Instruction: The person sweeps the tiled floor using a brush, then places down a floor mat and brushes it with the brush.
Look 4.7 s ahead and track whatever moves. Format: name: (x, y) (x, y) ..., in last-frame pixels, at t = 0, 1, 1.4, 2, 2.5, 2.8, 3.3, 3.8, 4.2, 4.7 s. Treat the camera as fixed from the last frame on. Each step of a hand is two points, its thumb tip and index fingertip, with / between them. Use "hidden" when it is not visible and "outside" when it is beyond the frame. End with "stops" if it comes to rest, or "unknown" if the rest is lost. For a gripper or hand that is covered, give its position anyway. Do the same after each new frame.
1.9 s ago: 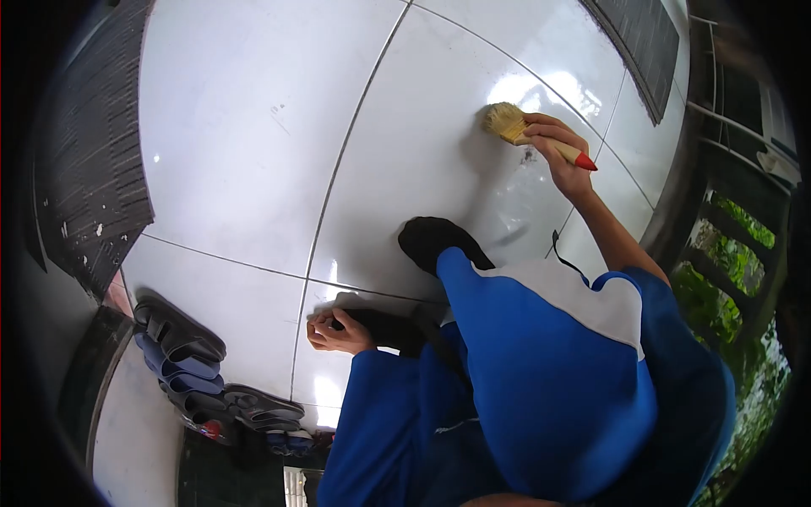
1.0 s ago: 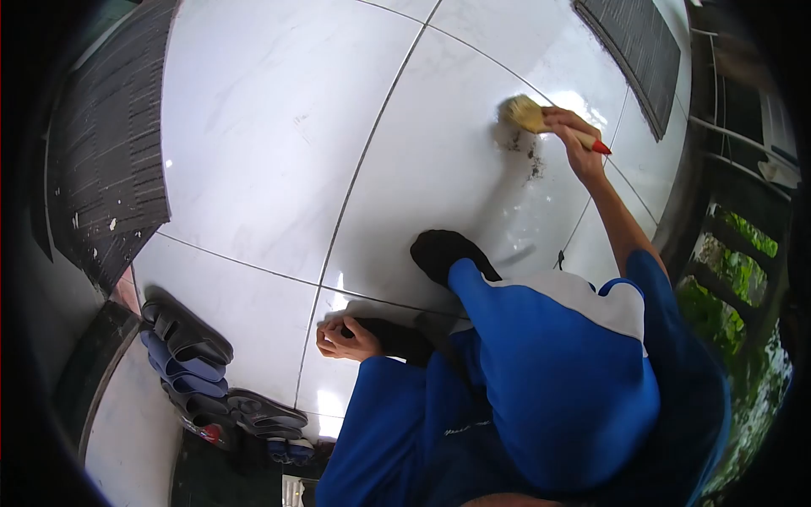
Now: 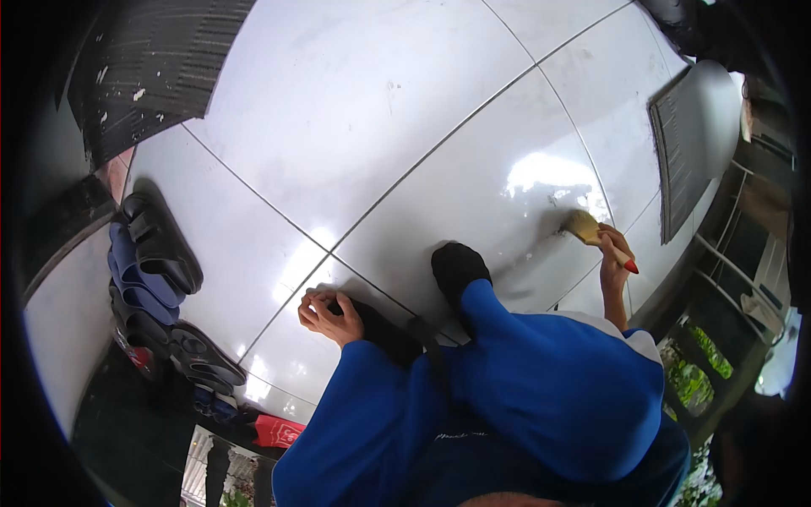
wooden paintbrush with red tip: (599, 238) (566, 237) (375, 77) (552, 218) (544, 231) (546, 228) (573, 281) (638, 319) (604, 285) (598, 232)
gray ribbed floor mat with white spots: (158, 61) (158, 61) (158, 61) (158, 61) (162, 55) (152, 63) (208, 88) (462, 143) (501, 158) (495, 167)
left hand: (340, 297)/(333, 299) (341, 296)/(334, 295) (342, 297)/(335, 297) (251, 192)/(224, 179) (193, 86)/(185, 112) (192, 77)/(179, 91) (321, 150)/(291, 155) (519, 295)/(506, 245) (504, 295)/(498, 283) (435, 288)/(430, 285)
right hand: (607, 234)/(601, 228) (569, 226)/(567, 221) (367, 73)/(369, 66) (561, 212)/(556, 207) (549, 218)/(546, 214) (549, 219)/(547, 216) (578, 275)/(577, 270) (636, 314)/(640, 311) (597, 286)/(609, 278) (596, 233)/(600, 222)

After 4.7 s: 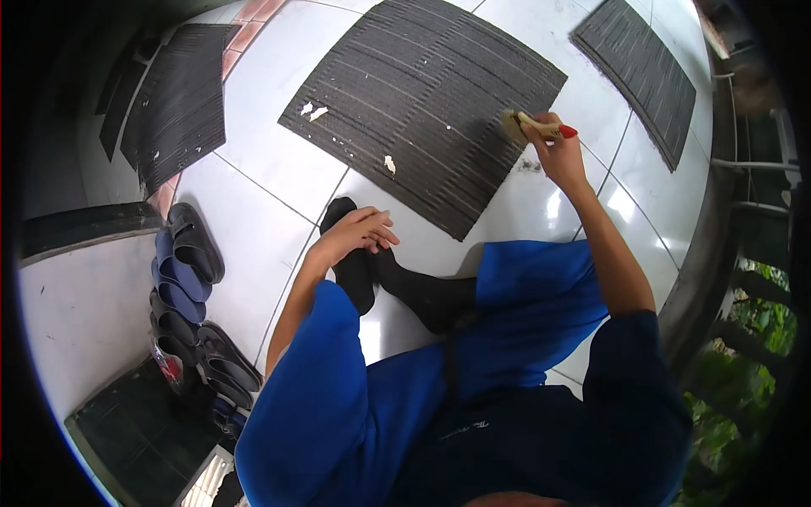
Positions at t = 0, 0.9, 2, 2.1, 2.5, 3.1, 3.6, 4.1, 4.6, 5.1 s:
wooden paintbrush with red tip: (535, 128) (456, 138) (404, 168) (359, 206) (378, 179) (420, 157) (468, 174) (510, 135) (476, 156) (434, 189)
left hand: (389, 216)/(393, 225) (334, 220)/(334, 218) (334, 215)/(336, 213) (335, 216)/(336, 213) (333, 215)/(334, 213) (332, 214)/(333, 212) (331, 215)/(331, 213) (327, 216)/(329, 214) (328, 216)/(329, 214) (328, 183)/(320, 165)
right hand: (528, 126)/(534, 121) (450, 141)/(452, 123) (398, 175)/(400, 151) (365, 222)/(348, 199) (376, 190)/(372, 167) (421, 170)/(413, 142) (465, 178)/(462, 155) (504, 135)/(502, 125) (477, 150)/(472, 145) (429, 187)/(427, 178)

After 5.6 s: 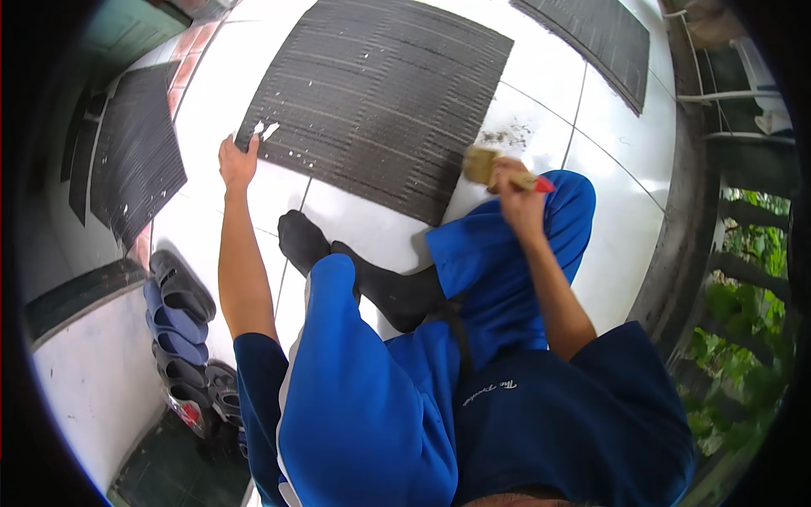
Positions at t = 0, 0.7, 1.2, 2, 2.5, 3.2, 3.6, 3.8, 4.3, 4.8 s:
wooden paintbrush with red tip: (503, 174) (486, 170) (478, 163) (465, 167) (478, 166) (468, 167) (462, 160) (394, 169) (528, 175) (562, 174)
gray ribbed floor mat with white spots: (378, 104) (380, 96) (374, 94) (375, 92) (386, 97) (386, 90) (386, 87) (384, 75) (394, 95) (389, 94)
left hand: (260, 138)/(235, 132) (264, 135)/(242, 125) (281, 142)/(251, 129) stops
right hand: (502, 170)/(498, 163) (490, 161)/(483, 155) (469, 150)/(453, 144) (461, 157)/(451, 158) (474, 157)/(462, 164) (454, 169)/(440, 172) (452, 152)/(445, 155) (376, 190)/(376, 172) (526, 160)/(507, 160) (575, 169)/(567, 164)

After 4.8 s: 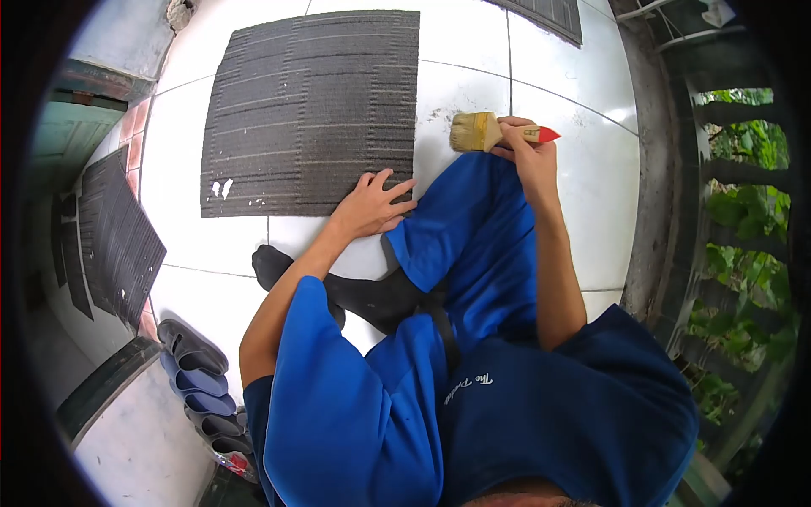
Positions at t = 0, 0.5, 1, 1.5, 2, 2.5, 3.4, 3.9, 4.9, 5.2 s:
wooden paintbrush with red tip: (499, 132) (448, 139) (520, 98) (369, 154) (593, 114) (416, 130) (489, 104) (602, 157) (370, 154) (357, 161)
gray ribbed floor mat with white spots: (310, 114) (308, 107) (300, 97) (295, 85) (302, 92) (299, 93) (300, 109) (311, 116) stops
left hand: (401, 219)/(417, 201) (377, 177)/(381, 162) (323, 170)/(316, 158) (292, 168)/(275, 158) (318, 175)/(308, 163) (321, 176)/(311, 164) (380, 218)/(379, 192) (327, 205)/(325, 195) (314, 247)/(325, 221) (326, 262)/(333, 243)
right hand: (509, 122)/(502, 119) (450, 136)/(446, 134) (520, 97)/(516, 99) (374, 163)/(366, 158) (592, 107)/(594, 112) (419, 135)/(412, 131) (506, 103)/(498, 102) (606, 150)/(603, 147) (369, 154)/(379, 151) (348, 162)/(362, 152)

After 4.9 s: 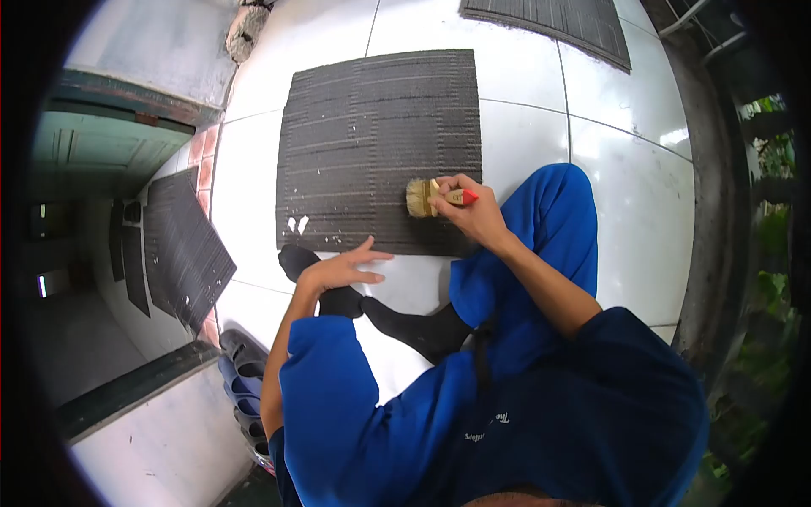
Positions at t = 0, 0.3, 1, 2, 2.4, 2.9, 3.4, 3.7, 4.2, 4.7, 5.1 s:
wooden paintbrush with red tip: (438, 198) (426, 202) (428, 128) (426, 109) (488, 64) (488, 55) (489, 52) (416, 96) (421, 86) (439, 83) (475, 53)
left hand: (384, 280)/(395, 256) (395, 294)/(402, 276) (324, 229)/(330, 222) (321, 228)/(328, 223) (317, 230)/(324, 223) (311, 236)/(315, 229) (318, 253)/(300, 237) stops
right hand: (437, 197)/(447, 194) (418, 204)/(431, 194) (420, 131)/(421, 107) (418, 114)/(413, 93) (479, 64)/(484, 49) (480, 51)/(484, 41) (484, 50)/(484, 37) (414, 97)/(404, 88) (423, 84)/(415, 78) (434, 80)/(425, 82) (475, 59)/(467, 50)

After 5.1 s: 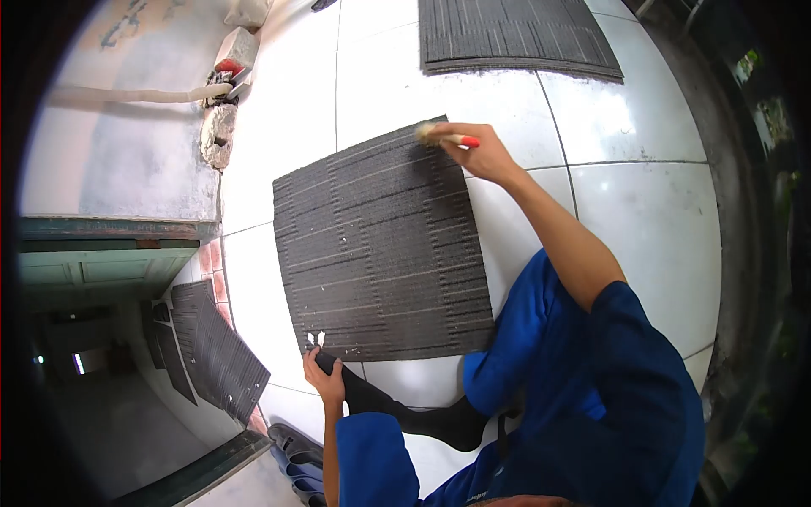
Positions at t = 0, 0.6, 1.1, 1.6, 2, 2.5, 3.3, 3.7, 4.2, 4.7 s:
wooden paintbrush with red tip: (444, 137) (437, 169) (415, 209) (425, 192) (440, 197) (411, 233) (449, 204) (402, 216) (415, 200) (418, 180)
left hand: (341, 362)/(320, 348) (342, 362)/(320, 348) (340, 361)/(320, 349) (340, 363)/(320, 349) (340, 363)/(320, 349) (409, 310)/(380, 271) (460, 202)/(453, 193) (409, 210)/(401, 210) (430, 196)/(423, 194) (424, 178)/(414, 176)
right hand: (445, 144)/(434, 136) (436, 159)/(438, 164) (411, 200)/(411, 204) (427, 185)/(422, 189) (440, 191)/(441, 191) (408, 241)/(408, 238) (452, 117)/(447, 115) (486, 97)/(479, 96) (495, 87)/(486, 85) (483, 86)/(474, 85)

